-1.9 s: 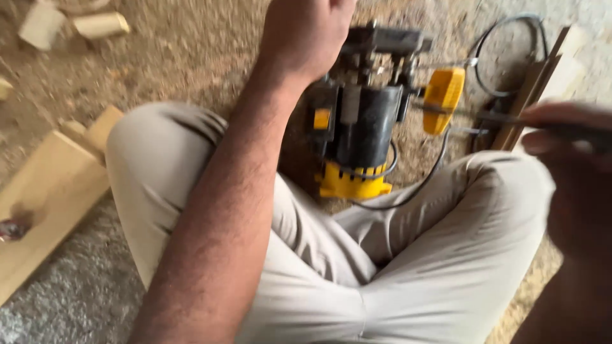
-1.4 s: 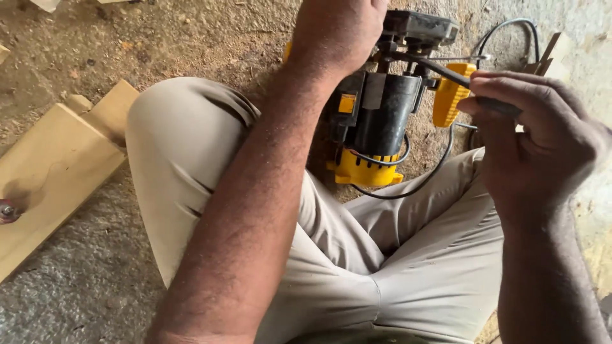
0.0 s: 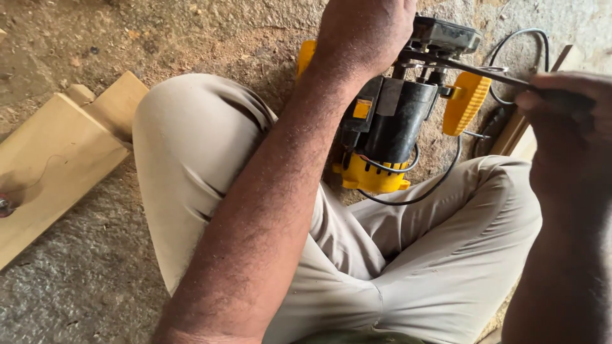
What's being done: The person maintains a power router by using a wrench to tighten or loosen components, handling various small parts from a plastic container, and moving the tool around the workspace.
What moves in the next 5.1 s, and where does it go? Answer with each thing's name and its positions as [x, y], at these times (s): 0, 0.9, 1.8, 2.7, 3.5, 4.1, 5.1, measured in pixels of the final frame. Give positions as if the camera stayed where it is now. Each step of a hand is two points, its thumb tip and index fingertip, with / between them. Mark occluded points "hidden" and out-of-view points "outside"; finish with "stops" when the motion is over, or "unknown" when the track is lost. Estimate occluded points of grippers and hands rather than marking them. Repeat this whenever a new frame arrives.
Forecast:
black and yellow power router: [397, 115] [403, 121] [390, 116] [388, 115] [382, 112] [438, 130] [438, 130]
large dark wrench: [488, 74] [532, 64] [526, 80] stops
small silver wrench: [464, 67] [464, 67] [486, 78] [532, 106] [541, 95] [548, 87] [459, 99]
left hand: outside/[402, 4] [420, 68]/[393, 71] [402, 56]/[376, 70] outside/[396, 3] outside/[391, 3] outside outside
right hand: [525, 106]/[538, 91] [553, 88]/[553, 89] [523, 73]/[520, 70] [463, 96]/[468, 81] [519, 68]/[518, 60] [532, 91]/[518, 95] [442, 92]/[438, 111]

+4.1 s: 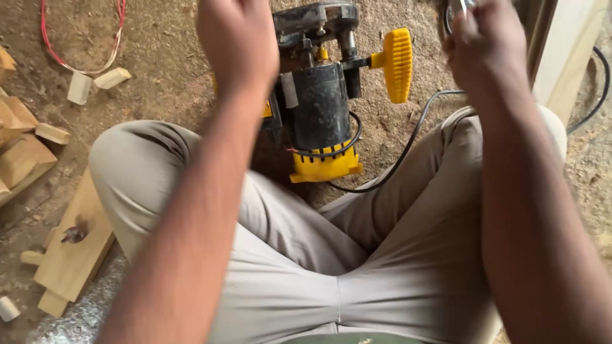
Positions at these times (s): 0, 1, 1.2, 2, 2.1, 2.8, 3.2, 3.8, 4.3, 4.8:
black and yellow power router: [316, 98] [316, 98] [311, 97] [309, 94] [309, 93] [318, 95] [318, 103] [338, 83] [370, 168] [387, 163]
small silver wrench: [461, 7] [327, 63] [328, 56] [325, 51] [327, 50] outside [456, 0] outside [459, 132] [401, 133]
bright red router bit: hidden hidden hidden hidden hidden hidden [290, 28] [290, 28] [318, 63] [318, 54]
left hand: outside outside [299, 2]/[295, 10] [304, 2]/[295, 7] [304, 2]/[294, 7] [281, 2]/[281, 26] [252, 12]/[260, 42] [267, 16]/[254, 24] [341, 108]/[321, 67] [334, 88]/[327, 59]
right hand: [462, 18]/[452, 29] [331, 62]/[330, 81] [328, 61]/[326, 77] [325, 59]/[327, 69] [325, 58]/[328, 67] [452, 20]/[438, 35] [450, 28]/[432, 37] outside [479, 144]/[475, 113] [410, 143]/[403, 123]

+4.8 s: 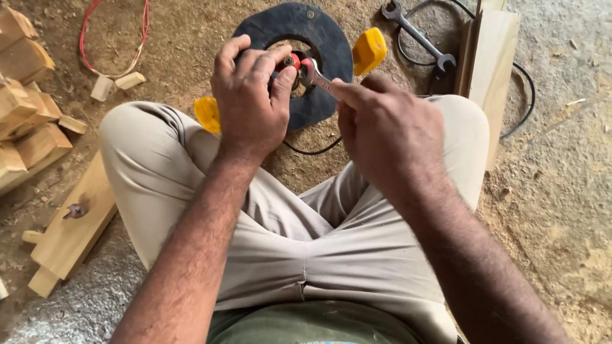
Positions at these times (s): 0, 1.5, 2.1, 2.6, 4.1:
black and yellow power router: [301, 78] [303, 93] [307, 96] [305, 90] [303, 73]
large dark wrench: [418, 36] [382, 91] [347, 80] [338, 82] [338, 92]
left hand: [292, 68]/[287, 49] [297, 81]/[292, 52] [292, 70]/[291, 48] stops
right hand: [344, 104]/[341, 91] [417, 112]/[395, 84] [395, 80]/[355, 64] [384, 93]/[364, 83] [370, 134]/[356, 97]

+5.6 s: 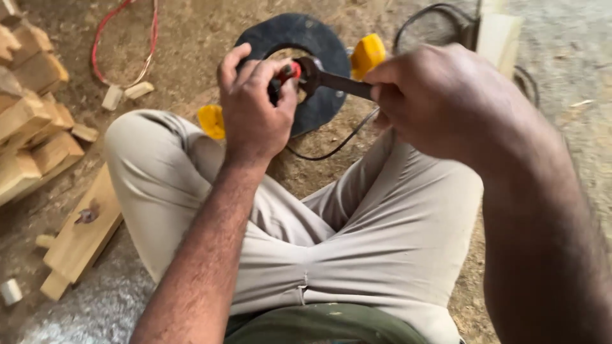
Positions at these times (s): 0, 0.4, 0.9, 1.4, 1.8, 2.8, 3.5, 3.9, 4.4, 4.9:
large dark wrench: [352, 86] [351, 72] [348, 80] [334, 83] [338, 82] [340, 83] [338, 79] [334, 87] [338, 97] [337, 105]
right hand: [380, 88]/[373, 89] [395, 63]/[382, 67] [381, 76]/[371, 72] [378, 101]/[369, 90] [380, 91]/[374, 87] [375, 99]/[376, 91] [374, 96]/[367, 84] [368, 111]/[364, 93] [372, 126]/[359, 106] [368, 148]/[360, 128]

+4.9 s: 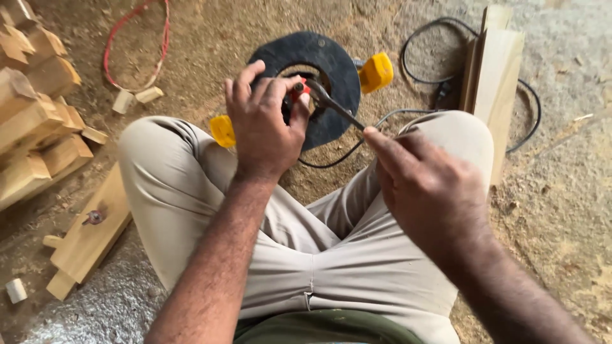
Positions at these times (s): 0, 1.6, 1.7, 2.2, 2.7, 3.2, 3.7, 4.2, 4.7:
black and yellow power router: [311, 97] [325, 95] [325, 95] [325, 95] [325, 95] [325, 95] [324, 85] [320, 51] [339, 57]
large dark wrench: [349, 117] hidden hidden hidden hidden hidden [486, 169] stops
bright red router bit: [300, 89] [72, 233] [75, 237] [84, 236] [92, 235] stops
dark reddish router bit: [94, 218] [94, 218] [94, 218] [100, 219] [178, 185] [341, 114] hidden hidden hidden
left hand: [302, 99]/[296, 81] [79, 222]/[76, 223] [89, 230]/[74, 234] [109, 221]/[89, 213] [145, 177]/[165, 160] [271, 124]/[274, 105] [273, 104]/[261, 75] [304, 38]/[290, 20] [345, 31]/[326, 19]
right hand: [378, 159]/[370, 139] [370, 117]/[367, 106] [356, 116]/[354, 105] [358, 127]/[357, 118] [297, 185]/[291, 152] [350, 122]/[346, 102] [333, 165]/[335, 147] [377, 140]/[382, 140] [387, 160]/[383, 150]

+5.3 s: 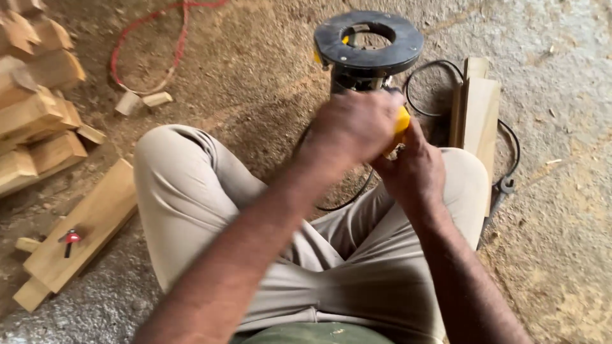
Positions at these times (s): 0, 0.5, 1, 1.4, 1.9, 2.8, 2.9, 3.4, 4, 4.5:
black and yellow power router: [365, 88] [395, 111] [347, 111] [347, 113] [340, 118] [341, 116] [345, 115] [347, 101] [320, 138] [310, 146]
dark reddish router bit: hidden hidden hidden hidden [365, 97] [356, 109] [347, 92] [347, 92] [347, 92] hidden
left hand: [389, 92]/[376, 111] [294, 63]/[303, 71] [256, 86]/[281, 114] [295, 108]/[289, 98] [323, 132]/[317, 110] [323, 132]/[315, 111] [316, 133]/[302, 110] [291, 100]/[282, 106] [274, 90]/[263, 98] [293, 85]/[280, 85]
right hand: [374, 148]/[397, 115] [441, 155]/[452, 127] [415, 127]/[417, 96] [444, 111]/[435, 88] [360, 102]/[356, 81] [354, 119]/[355, 87] [376, 108]/[391, 68] [415, 89]/[417, 77] [382, 113]/[391, 109] [370, 153]/[383, 154]

